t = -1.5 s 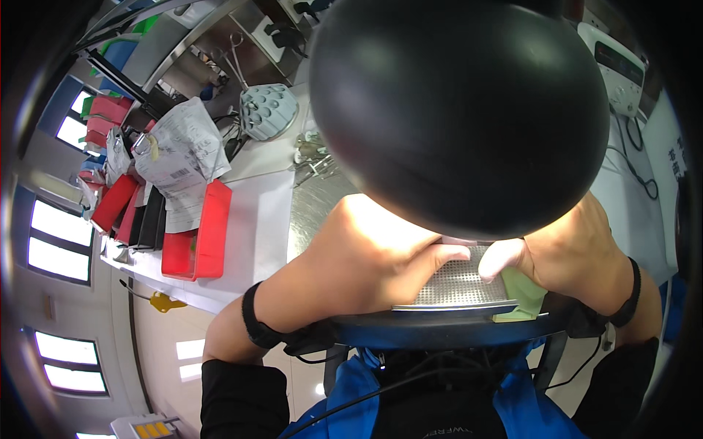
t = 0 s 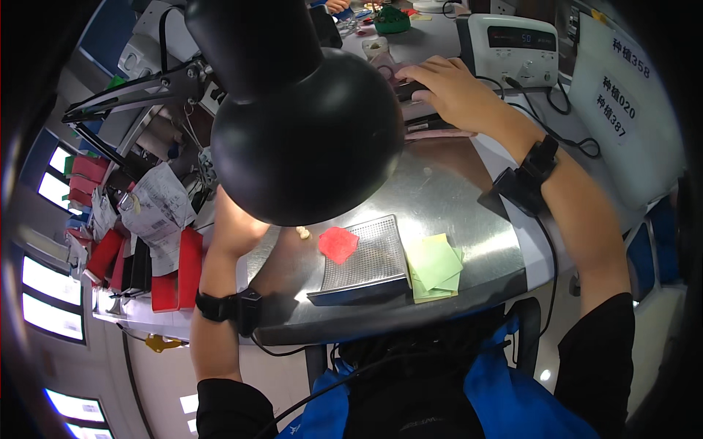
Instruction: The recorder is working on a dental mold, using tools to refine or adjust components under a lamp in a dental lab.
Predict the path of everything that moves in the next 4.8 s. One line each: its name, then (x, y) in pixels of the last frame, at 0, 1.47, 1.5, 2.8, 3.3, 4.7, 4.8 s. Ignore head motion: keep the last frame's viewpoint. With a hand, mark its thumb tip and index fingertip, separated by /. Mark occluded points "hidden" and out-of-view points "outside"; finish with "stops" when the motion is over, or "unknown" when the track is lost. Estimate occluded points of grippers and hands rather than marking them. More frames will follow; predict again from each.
left hand: (286, 204)/(277, 174) (221, 258)/(184, 252) (222, 259)/(184, 252) (332, 256)/(340, 233) (315, 282)/(313, 295) (332, 310)/(344, 309) (331, 309)/(343, 308)
right hand: (420, 93)/(405, 76) (455, 117)/(455, 112) (455, 117)/(455, 113) (419, 222)/(408, 226) (414, 206)/(384, 231) (404, 218)/(380, 233) (409, 223)/(388, 236)

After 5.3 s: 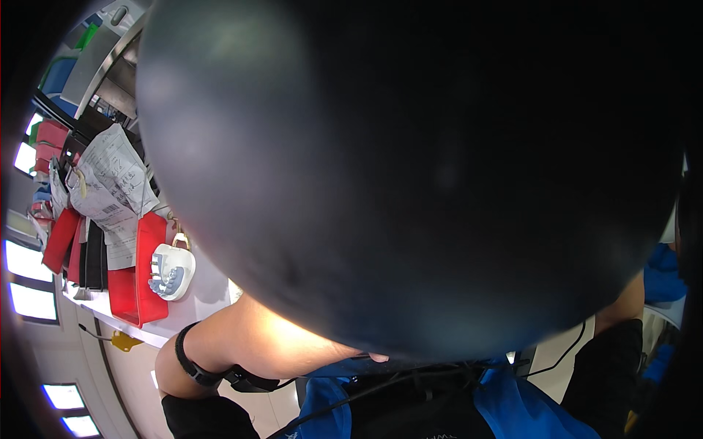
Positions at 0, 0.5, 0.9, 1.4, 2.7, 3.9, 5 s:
left hand: (367, 346)/(378, 347) (368, 336)/(375, 341) (371, 349)/(375, 357) (366, 348)/(374, 353) (371, 352)/(372, 360) (375, 337)/(373, 355) (375, 334)/(374, 351)
right hand: (499, 255)/(475, 268) (482, 254)/(467, 264) (500, 254)/(475, 270) (499, 257)/(470, 272) (484, 257)/(464, 263) (485, 272)/(471, 271) (496, 256)/(475, 269)

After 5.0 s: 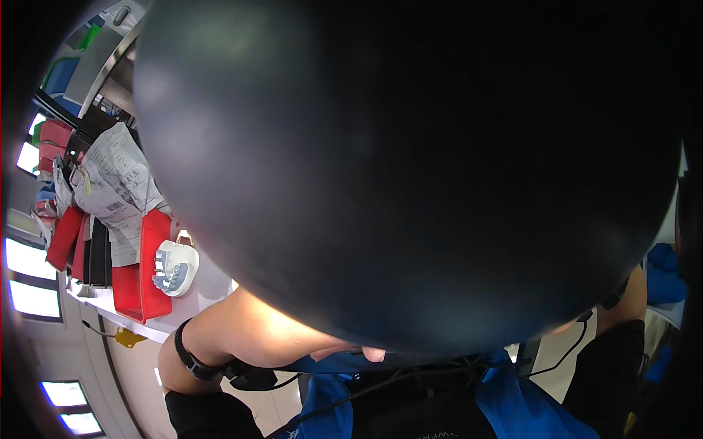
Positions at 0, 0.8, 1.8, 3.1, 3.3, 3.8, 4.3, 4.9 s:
left hand: (374, 326)/(373, 343) (377, 340)/(381, 350) (364, 334)/(382, 329) (401, 348)/(405, 361) (400, 349)/(415, 357) (395, 341)/(416, 324) (393, 351)/(407, 343) (387, 348)/(412, 335)
right hand: (491, 249)/(470, 261) (493, 241)/(462, 258) (509, 268)/(495, 274) (487, 265)/(497, 298) (472, 263)/(492, 295) (485, 254)/(476, 265) (493, 247)/(459, 263) (505, 247)/(471, 258)

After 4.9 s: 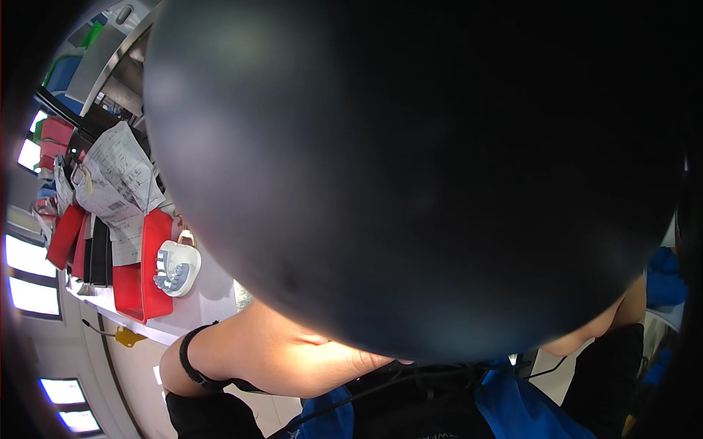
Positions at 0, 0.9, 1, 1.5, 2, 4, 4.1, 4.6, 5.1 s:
left hand: (389, 356)/(416, 344) (389, 355)/(409, 343) (387, 355)/(408, 340) (368, 332)/(389, 314) (355, 295)/(368, 264) (397, 296)/(405, 257) (393, 297)/(406, 266) (390, 298)/(399, 282) (379, 290)/(380, 285)
right hand: (512, 255)/(478, 267) (510, 262)/(478, 268) (510, 266)/(479, 268) (517, 274)/(494, 275) (470, 264)/(461, 258) (443, 271)/(439, 243) (443, 271)/(437, 241) (457, 287)/(449, 249) (457, 287)/(450, 251)

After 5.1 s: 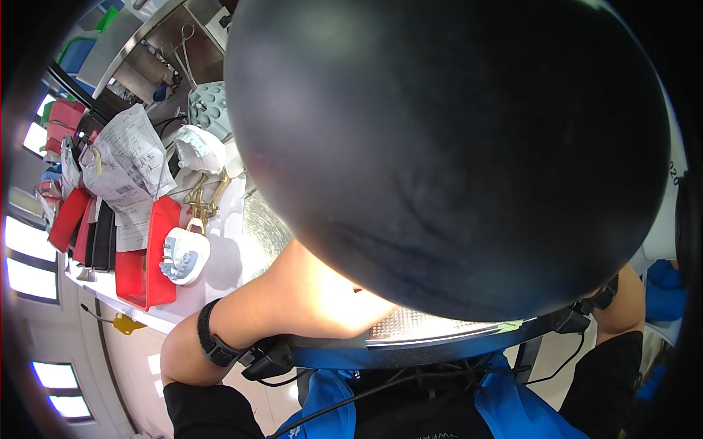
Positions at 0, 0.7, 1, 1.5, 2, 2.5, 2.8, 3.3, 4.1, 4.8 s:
left hand: (392, 285)/(393, 280) (358, 275)/(386, 272) (335, 274)/(359, 285) (375, 310)/(394, 306) (392, 336)/(432, 339) (396, 337)/(429, 339) (405, 338)/(432, 338) (400, 337)/(428, 338) (405, 333)/(435, 332) (401, 334)/(432, 333)
right hand: (466, 286)/(462, 249) (509, 281)/(497, 278) (507, 275)/(484, 268) (514, 286)/(484, 279) (511, 284)/(477, 287) (499, 281)/(481, 291) (490, 278)/(475, 288) (483, 284)/(473, 287) (479, 267)/(481, 263) (473, 267)/(469, 263)

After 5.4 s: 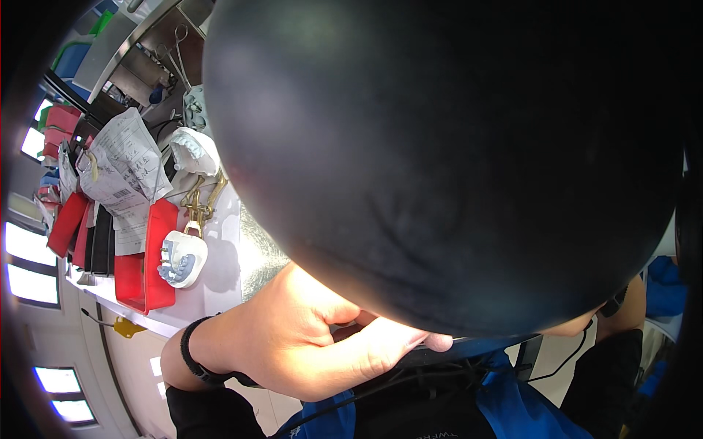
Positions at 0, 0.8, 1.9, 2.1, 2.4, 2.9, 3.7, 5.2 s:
left hand: (402, 335)/(432, 337) (368, 283)/(388, 280) (394, 308)/(400, 290) (396, 304)/(403, 285) (396, 302)/(407, 285) (395, 304)/(405, 287) (397, 310)/(407, 291) (400, 309)/(411, 287)
right hand: (478, 286)/(475, 277) (466, 273)/(461, 270) (468, 311)/(453, 313) (473, 319)/(448, 311) (467, 308)/(450, 291) (461, 302)/(449, 284) (455, 308)/(446, 283) (474, 304)/(458, 287)

